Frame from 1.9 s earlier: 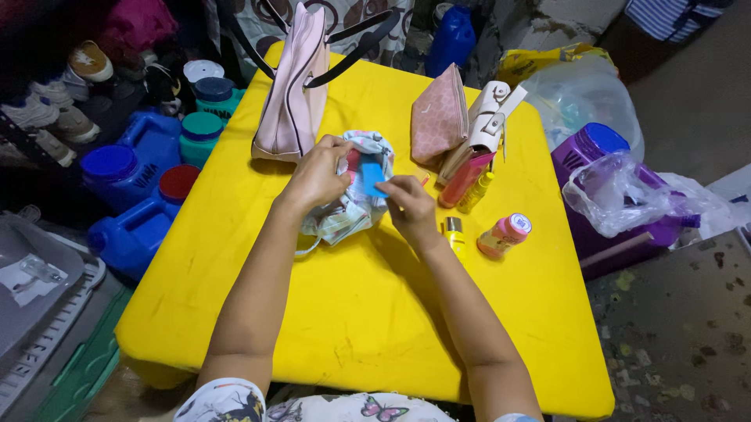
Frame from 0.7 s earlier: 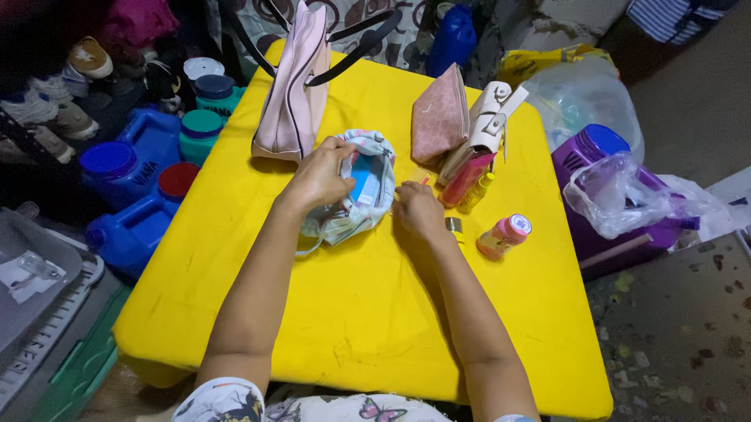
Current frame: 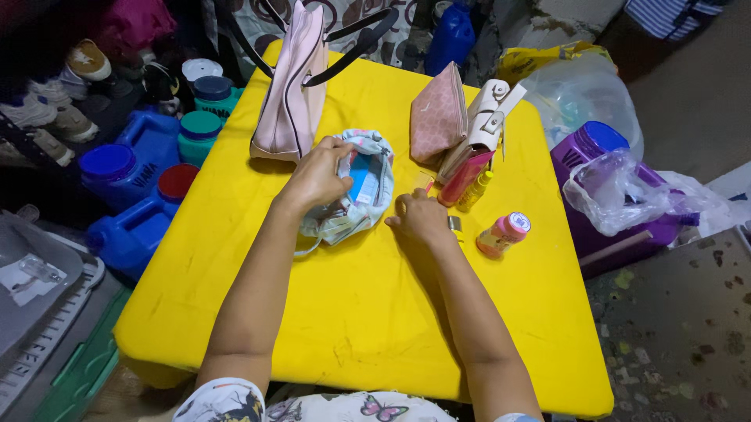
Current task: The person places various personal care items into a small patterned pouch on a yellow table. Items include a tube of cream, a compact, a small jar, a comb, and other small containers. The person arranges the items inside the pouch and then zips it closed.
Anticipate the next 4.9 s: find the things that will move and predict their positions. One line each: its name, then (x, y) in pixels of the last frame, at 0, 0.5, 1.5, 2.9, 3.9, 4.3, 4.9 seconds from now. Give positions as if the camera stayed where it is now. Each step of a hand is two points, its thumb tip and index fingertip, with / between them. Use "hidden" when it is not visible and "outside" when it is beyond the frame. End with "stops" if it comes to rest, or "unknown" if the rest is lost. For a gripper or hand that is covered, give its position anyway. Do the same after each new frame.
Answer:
thin stick with pink tip: (426, 190) (404, 183) (389, 166) hidden hidden hidden hidden
yellow tube with silver cap: (456, 237) (456, 237) (456, 237) (454, 252) (437, 230) (422, 180) (402, 172)
right hand: (391, 222)/(402, 207) (408, 212)/(410, 195) (411, 176)/(416, 168) (445, 204)/(446, 200) (428, 194)/(440, 185) (454, 158)/(460, 160) (440, 161)/(441, 165)

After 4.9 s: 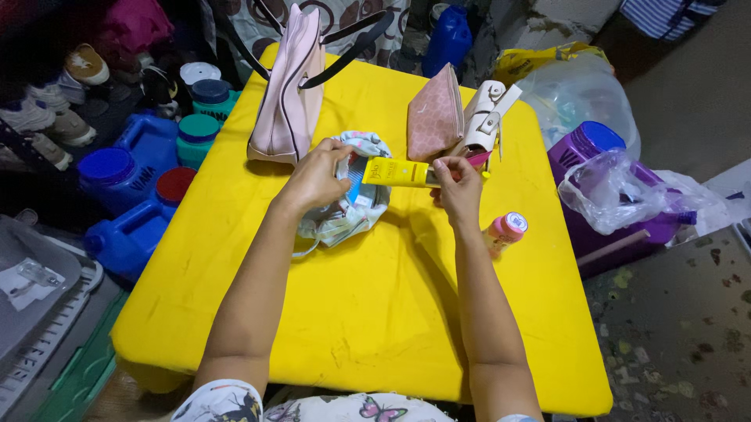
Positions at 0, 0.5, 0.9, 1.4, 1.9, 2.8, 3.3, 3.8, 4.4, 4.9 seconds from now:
yellow tube with silver cap: (400, 173) (380, 173) (357, 177) (344, 171) stops
pink cream tube: (474, 164) (474, 164) (474, 164) (474, 164) (474, 164) (456, 182) (453, 186) (434, 176) (410, 171) (445, 171)
right hand: (437, 162)/(438, 166) (409, 172)/(419, 180) (364, 201)/(372, 188) (359, 207)/(355, 192) (366, 227)/(343, 204) (462, 167)/(467, 155) (458, 181)/(460, 163) (454, 175)/(452, 166) (445, 172)/(449, 166) (465, 166)/(469, 160)

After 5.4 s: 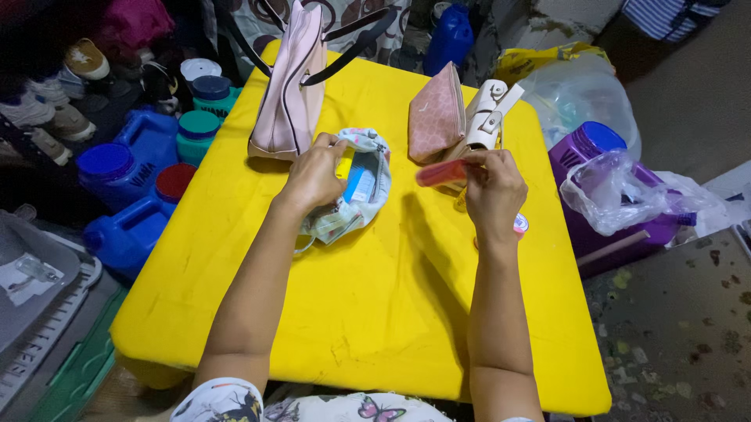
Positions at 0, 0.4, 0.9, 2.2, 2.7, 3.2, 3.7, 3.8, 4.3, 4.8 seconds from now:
light blue patterned zip pouch: (351, 193) (352, 192) (352, 193) (350, 193) (350, 192) (362, 192) (364, 198) (364, 198) (368, 203) (364, 193)
small blue box: (359, 182) (359, 182) (359, 182) (359, 182) (359, 182) (377, 174) (380, 180) (377, 183) (375, 191) hidden
yellow tube with silver cap: (343, 168) (343, 168) (343, 168) (343, 168) (343, 168) (362, 167) (359, 180) (362, 178) stops
pink cream tube: (446, 172) (456, 177) (457, 177) (465, 182) stops
left hand: (338, 185)/(344, 143) (338, 182)/(345, 143) (340, 183)/(345, 143) (337, 173)/(348, 149) (341, 171)/(334, 161) (349, 149)/(347, 145) (375, 196)/(365, 175) (365, 204)/(354, 191) (353, 198)/(354, 198) (330, 175)/(344, 177)
right hand: (466, 165)/(470, 160) (477, 163)/(474, 156) (473, 168)/(468, 153) (391, 203)/(375, 186) (389, 210)/(383, 202) (403, 183)/(403, 180) (399, 194)/(396, 188) (400, 193)/(395, 188) (408, 183)/(409, 158) (416, 175)/(427, 166)

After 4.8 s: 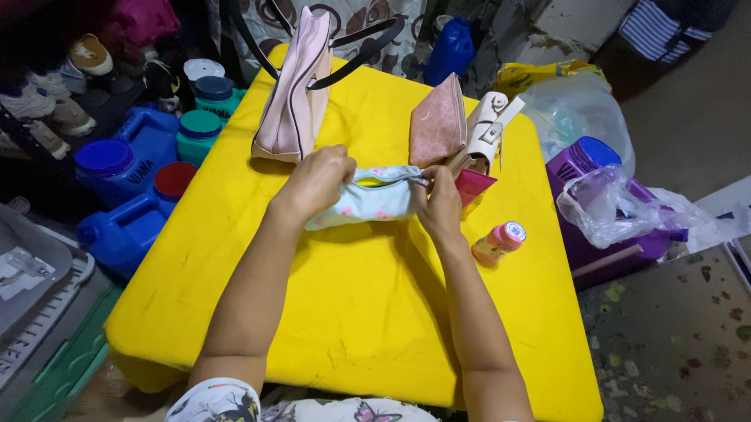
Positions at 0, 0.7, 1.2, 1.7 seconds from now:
light blue patterned zip pouch: (365, 198) (351, 197) stops
left hand: (332, 179)/(346, 181) (397, 191)/(400, 183) (408, 192)/(406, 187) (413, 195)/(408, 186)
right hand: (416, 181)/(427, 173) (406, 200)/(414, 178) stops

